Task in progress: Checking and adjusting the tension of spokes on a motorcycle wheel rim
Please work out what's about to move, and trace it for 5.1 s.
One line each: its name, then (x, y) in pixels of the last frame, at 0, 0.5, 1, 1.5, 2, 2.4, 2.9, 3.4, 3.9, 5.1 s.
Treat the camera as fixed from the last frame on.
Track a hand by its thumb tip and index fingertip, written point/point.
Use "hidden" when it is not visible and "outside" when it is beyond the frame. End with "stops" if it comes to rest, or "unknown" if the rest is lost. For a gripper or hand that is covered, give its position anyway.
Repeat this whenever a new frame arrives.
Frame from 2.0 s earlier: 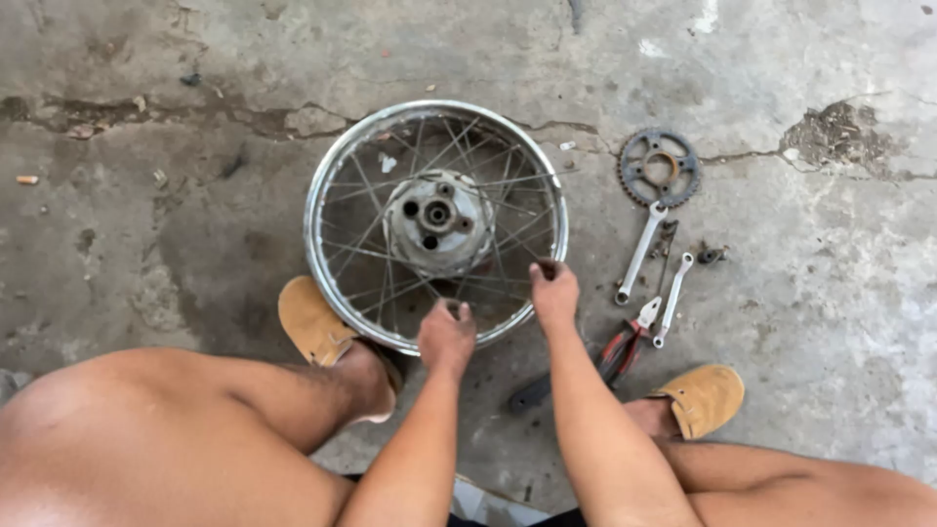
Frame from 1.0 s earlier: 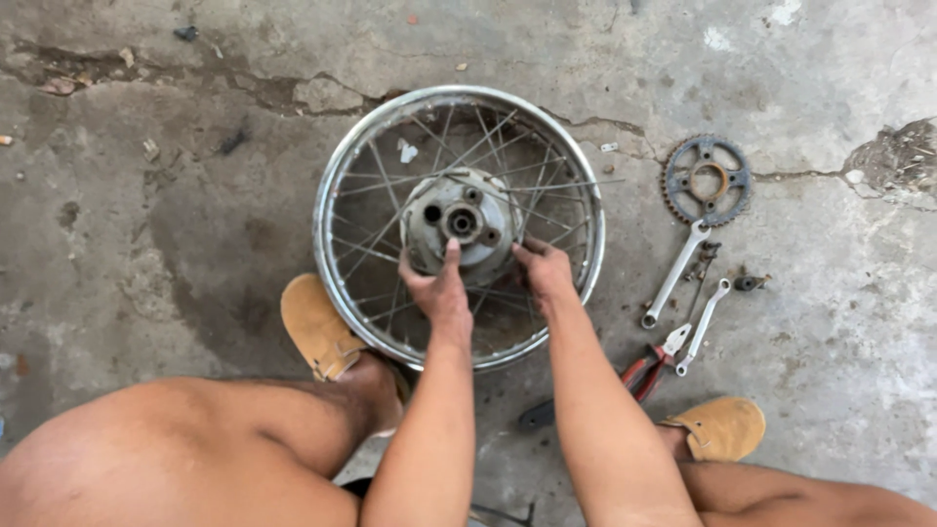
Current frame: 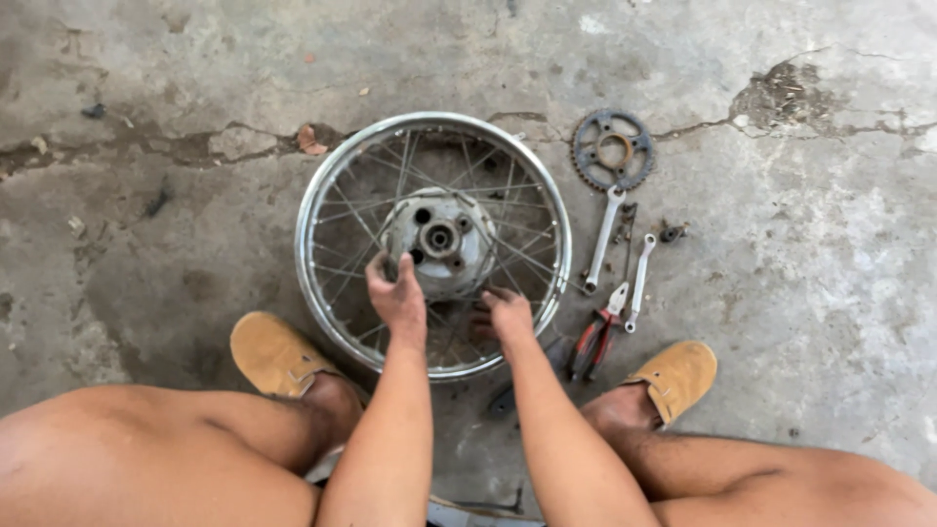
spoked motorcycle wheel rim with hub: (435, 244) (433, 244) (429, 254) (421, 258) (418, 265) (412, 267) (414, 264) (428, 249) (445, 258) (450, 252)
left hand: (408, 252)/(386, 250) (488, 304)/(482, 317) (575, 316)/(570, 303) (553, 316)/(556, 313) (534, 325)/(523, 344) (540, 329)/(525, 347) (509, 311)/(496, 323) (509, 309)/(511, 314) (526, 326)/(519, 320) (553, 309)/(544, 294)
right hand: (484, 291)/(491, 288) (563, 311)/(557, 312) (578, 306)/(588, 302) (557, 303)/(566, 287) (560, 297)/(570, 290) (554, 311)/(558, 309) (563, 315)/(570, 318) (568, 317)/(565, 321) (569, 314)/(569, 316) (569, 322)/(569, 315)

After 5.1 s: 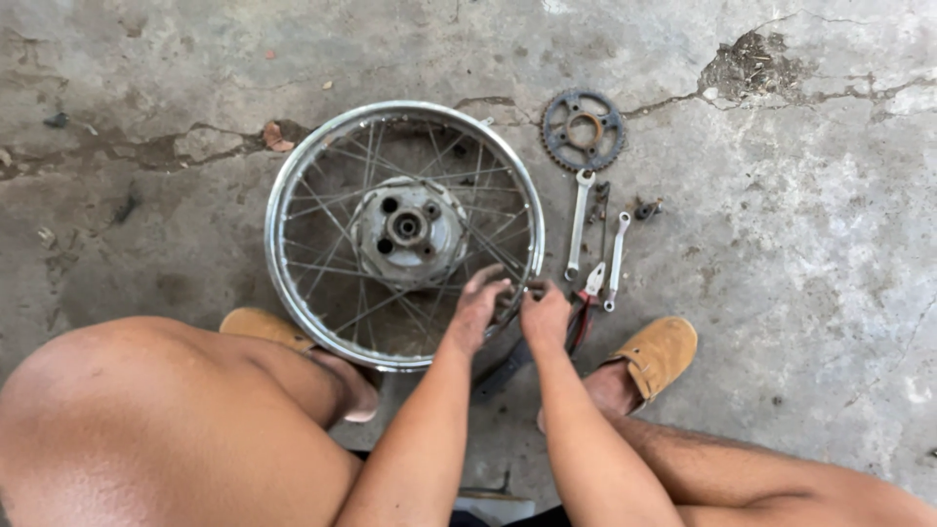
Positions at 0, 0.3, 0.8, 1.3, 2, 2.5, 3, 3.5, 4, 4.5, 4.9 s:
spoked motorcycle wheel rim with hub: (406, 236) (404, 232) (402, 231) (409, 231) (411, 230) (417, 232) (423, 226) (431, 224) (418, 229) stops
left hand: (507, 281)/(501, 269) (487, 284)/(482, 279) (492, 301)/(487, 300) (489, 302)/(486, 305) (499, 309)/(496, 309) (471, 278)/(482, 285) (441, 285)/(453, 292) (439, 289)/(449, 296) (456, 293)/(459, 295) (471, 300)/(469, 303) (473, 296)/(465, 296)
right hand: (528, 294)/(529, 288) (506, 301)/(505, 299) (537, 296)/(533, 297) (528, 302)/(522, 313) (527, 305)/(527, 318) (521, 304)/(525, 317) (518, 306)/(533, 309) (528, 299)/(551, 297) (523, 289)/(529, 283) (527, 281)/(533, 287) (545, 261)/(556, 261)

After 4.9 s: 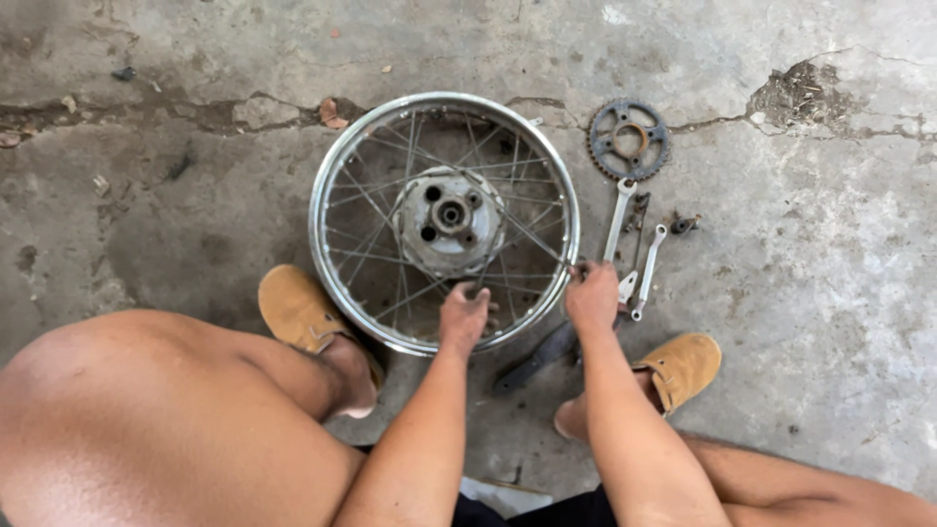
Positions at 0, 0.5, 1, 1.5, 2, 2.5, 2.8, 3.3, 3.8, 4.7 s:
left hand: (498, 293)/(489, 293) (473, 290)/(469, 287) (500, 298)/(501, 304) (443, 272)/(450, 289) (513, 328)/(507, 325) (517, 312)/(514, 310) (532, 305)/(525, 302) (514, 305)/(508, 305) (516, 316)/(509, 314) (447, 281)/(423, 270)
right hand: (570, 269)/(580, 270) (521, 303)/(523, 303) (533, 308)/(551, 315) (525, 301)/(560, 306) (527, 299)/(557, 293) (577, 287)/(567, 301) (557, 298)/(557, 308) (532, 301)/(536, 317) (518, 321)/(524, 339) (500, 260)/(499, 272)

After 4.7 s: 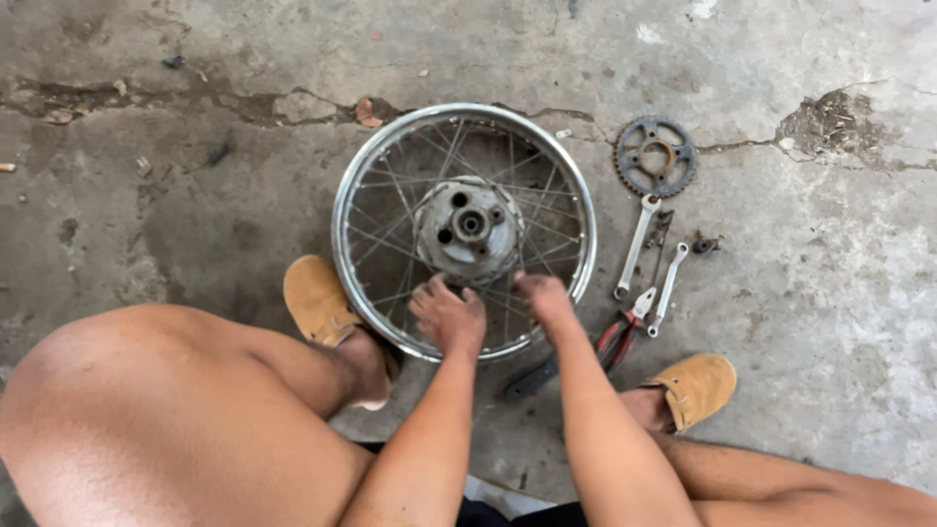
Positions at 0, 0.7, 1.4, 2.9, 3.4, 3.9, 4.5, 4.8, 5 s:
spoked motorcycle wheel rim with hub: (464, 231) (475, 236) (494, 217) (523, 216) (516, 210) stops
left hand: (467, 293)/(444, 280) (446, 287)/(436, 282) (460, 286)/(427, 252) (483, 298)/(485, 289) (497, 317)/(498, 307) (534, 301)/(530, 302) (506, 300)/(497, 295) (501, 302)/(493, 298) (505, 304)/(500, 304)
right hand: (520, 275)/(517, 287) (485, 317)/(482, 328) (466, 321)/(468, 310) (570, 263)/(575, 273) (556, 296)/(555, 297) (615, 296)/(607, 293) (606, 307)/(606, 313) stops

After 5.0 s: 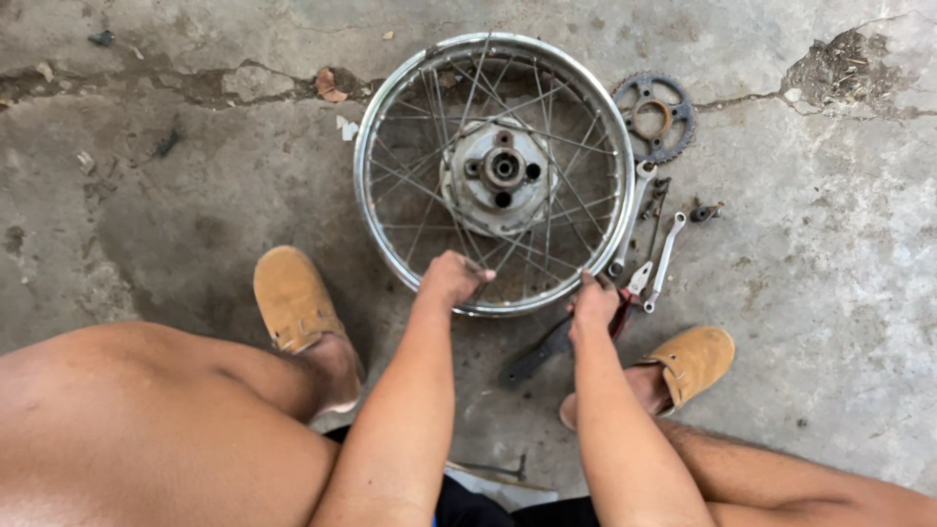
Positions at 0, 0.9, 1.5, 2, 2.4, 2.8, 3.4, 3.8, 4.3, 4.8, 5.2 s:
spoked motorcycle wheel rim with hub: (495, 174) (494, 173) (493, 178) (495, 179) (496, 183) (495, 175) (496, 173) (496, 173) (494, 179) (468, 185) (436, 199)
left hand: (489, 276)/(483, 277) (508, 266)/(504, 270) (490, 243)/(479, 254) (506, 270)/(498, 274) (501, 284)/(496, 285) (477, 284)/(477, 279) (470, 279)/(471, 273) (460, 276)/(465, 281) (473, 287)/(474, 286) (492, 297)/(485, 303) (500, 293)/(499, 292)
right hand: (587, 270)/(594, 273) (583, 272)/(590, 274) (581, 271)/(590, 266) (567, 272)/(567, 268) (532, 265)/(529, 266) (512, 278)/(514, 277) (483, 276)/(495, 279) (491, 274)/(502, 283) (539, 308)/(545, 336) (545, 289)/(566, 292) (569, 277)/(566, 278)

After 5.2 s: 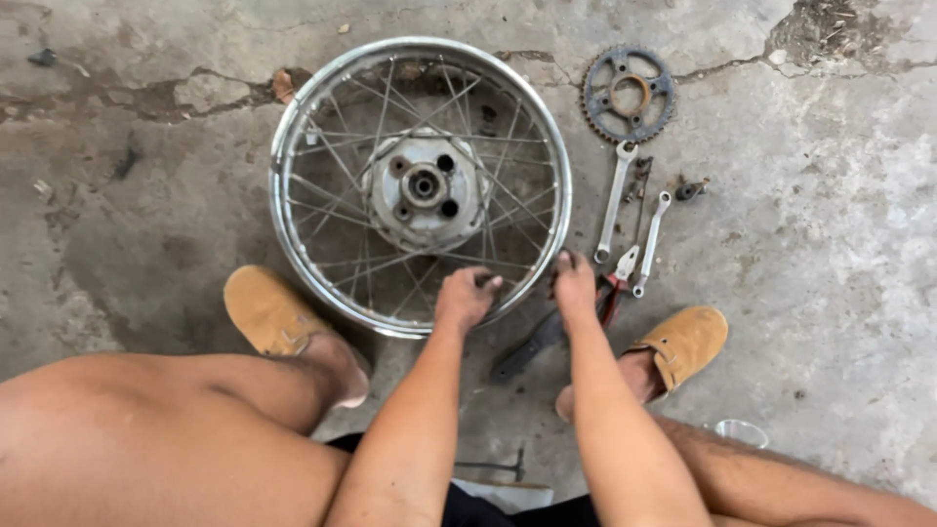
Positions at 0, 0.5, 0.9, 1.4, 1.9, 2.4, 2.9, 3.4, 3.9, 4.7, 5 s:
left hand: (493, 280)/(493, 279) (500, 290)/(493, 286) (489, 292)/(491, 289) (486, 298)/(491, 297) (486, 299)/(492, 301) (486, 299)/(493, 300) (485, 298)/(492, 299) (485, 297)/(491, 296) (488, 295)/(492, 297) (494, 298)/(492, 295) (500, 301)/(492, 297)
right hand: (565, 257)/(563, 257) (523, 306)/(524, 308) (495, 318)/(494, 315) (504, 324)/(506, 314) (507, 322)/(504, 324) (503, 325)/(501, 329) (505, 326)/(500, 331) (536, 300)/(510, 315) (507, 290)/(514, 314) stops

